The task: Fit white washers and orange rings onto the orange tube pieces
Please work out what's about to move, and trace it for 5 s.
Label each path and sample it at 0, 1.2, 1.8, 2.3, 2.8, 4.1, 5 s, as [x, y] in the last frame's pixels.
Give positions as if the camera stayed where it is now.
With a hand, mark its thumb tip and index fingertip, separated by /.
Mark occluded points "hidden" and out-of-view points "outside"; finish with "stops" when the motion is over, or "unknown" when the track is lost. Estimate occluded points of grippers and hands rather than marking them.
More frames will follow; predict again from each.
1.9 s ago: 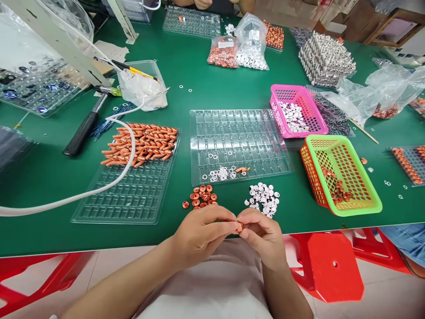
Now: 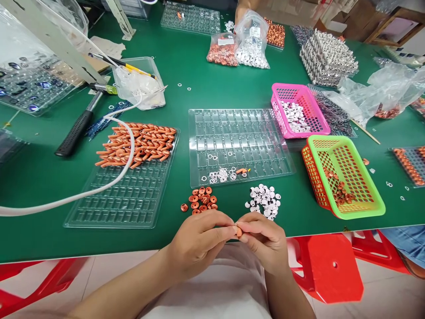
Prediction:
left hand: [228, 232]/[242, 235] [226, 231]/[239, 230] [224, 233]/[241, 234] [226, 234]/[240, 234] [224, 235]/[238, 234] [232, 227]/[233, 228] [238, 234]/[236, 238]
right hand: [241, 237]/[242, 226] [238, 234]/[239, 224] [242, 238]/[240, 226] [241, 237]/[240, 227] [240, 238]/[236, 227] [243, 234]/[240, 224] [244, 239]/[235, 232]

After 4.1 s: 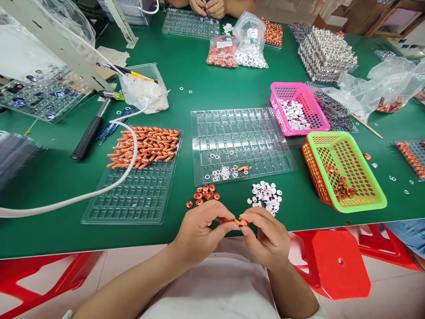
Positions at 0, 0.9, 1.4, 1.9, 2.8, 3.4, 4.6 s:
left hand: [235, 221]/[235, 221] [240, 226]/[238, 230] [241, 223]/[240, 227] [241, 222]/[239, 225] [240, 226]/[246, 223] [234, 230]/[251, 230] [239, 231]/[235, 226]
right hand: [245, 227]/[242, 217] [246, 231]/[237, 224] [247, 229]/[239, 223] [244, 227]/[239, 221] [246, 225]/[243, 218] [244, 230]/[243, 223] [244, 235]/[236, 227]

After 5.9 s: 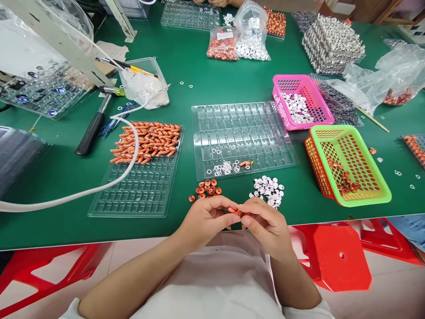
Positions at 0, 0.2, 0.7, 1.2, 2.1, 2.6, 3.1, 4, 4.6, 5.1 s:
left hand: [241, 217]/[243, 214] [242, 216]/[237, 209] [241, 224]/[239, 216] [235, 216]/[245, 212] [230, 217]/[244, 218] stops

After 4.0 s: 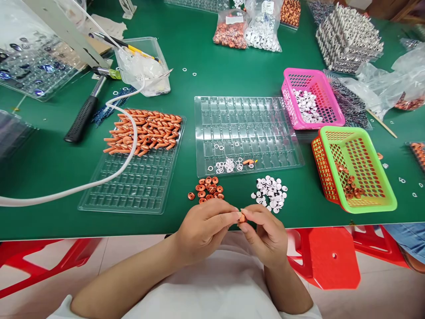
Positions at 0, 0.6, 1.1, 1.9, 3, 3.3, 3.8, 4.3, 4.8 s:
orange tube piece with ring: [241, 218] [240, 218] [240, 217] [239, 214] [240, 216] [240, 219] [241, 225] stops
left hand: [231, 220]/[244, 219] [230, 220]/[243, 219] [231, 219]/[243, 219] [233, 216]/[244, 214] [229, 220]/[247, 217] [232, 218]/[239, 220] [241, 225]/[238, 225] stops
right hand: [244, 226]/[243, 214] [243, 224]/[242, 216] [243, 224]/[241, 217] [243, 220]/[240, 212] [243, 222]/[235, 210] [243, 226]/[238, 209] [248, 233]/[242, 217] [245, 232]/[230, 219] [247, 232]/[235, 215]

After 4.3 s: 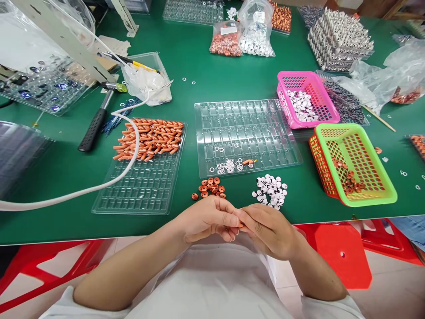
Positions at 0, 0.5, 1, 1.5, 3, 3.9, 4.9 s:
orange tube piece with ring: [241, 224] [241, 222] [237, 211] [243, 218] [240, 214] [239, 218] [249, 204]
left hand: [243, 222]/[241, 225] [241, 221]/[241, 222] [241, 218]/[240, 214] [240, 224]/[249, 222] [242, 219]/[240, 214] [239, 215]/[242, 214] [247, 207]/[253, 203]
right hand: [246, 227]/[231, 215] [248, 227]/[235, 210] [250, 221]/[242, 202] [246, 224]/[243, 215] [245, 225]/[238, 213] [241, 225]/[238, 217] [256, 201]/[250, 203]

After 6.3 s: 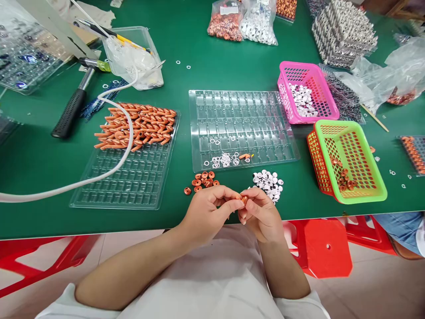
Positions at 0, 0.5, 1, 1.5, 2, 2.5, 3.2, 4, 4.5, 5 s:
orange tube piece with ring: [243, 200] [242, 202] [241, 202] [240, 206] [238, 211] [237, 212] [235, 212] [233, 210] [233, 212] [231, 213]
left hand: [245, 201]/[245, 207] [237, 203]/[243, 208] [237, 205]/[243, 206] [236, 210]/[242, 209] [237, 218]/[243, 214] [235, 217]/[238, 212] [231, 216]/[231, 212] [234, 222]/[230, 199] [237, 225]/[241, 202] [236, 226]/[238, 205]
right hand: [248, 202]/[245, 196] [247, 204]/[241, 201] [246, 204]/[241, 203] [245, 207]/[239, 206] [242, 215]/[240, 211] [240, 217]/[235, 209] [232, 220]/[235, 208] [238, 218]/[235, 201] [237, 222]/[237, 205] [236, 223]/[234, 208]

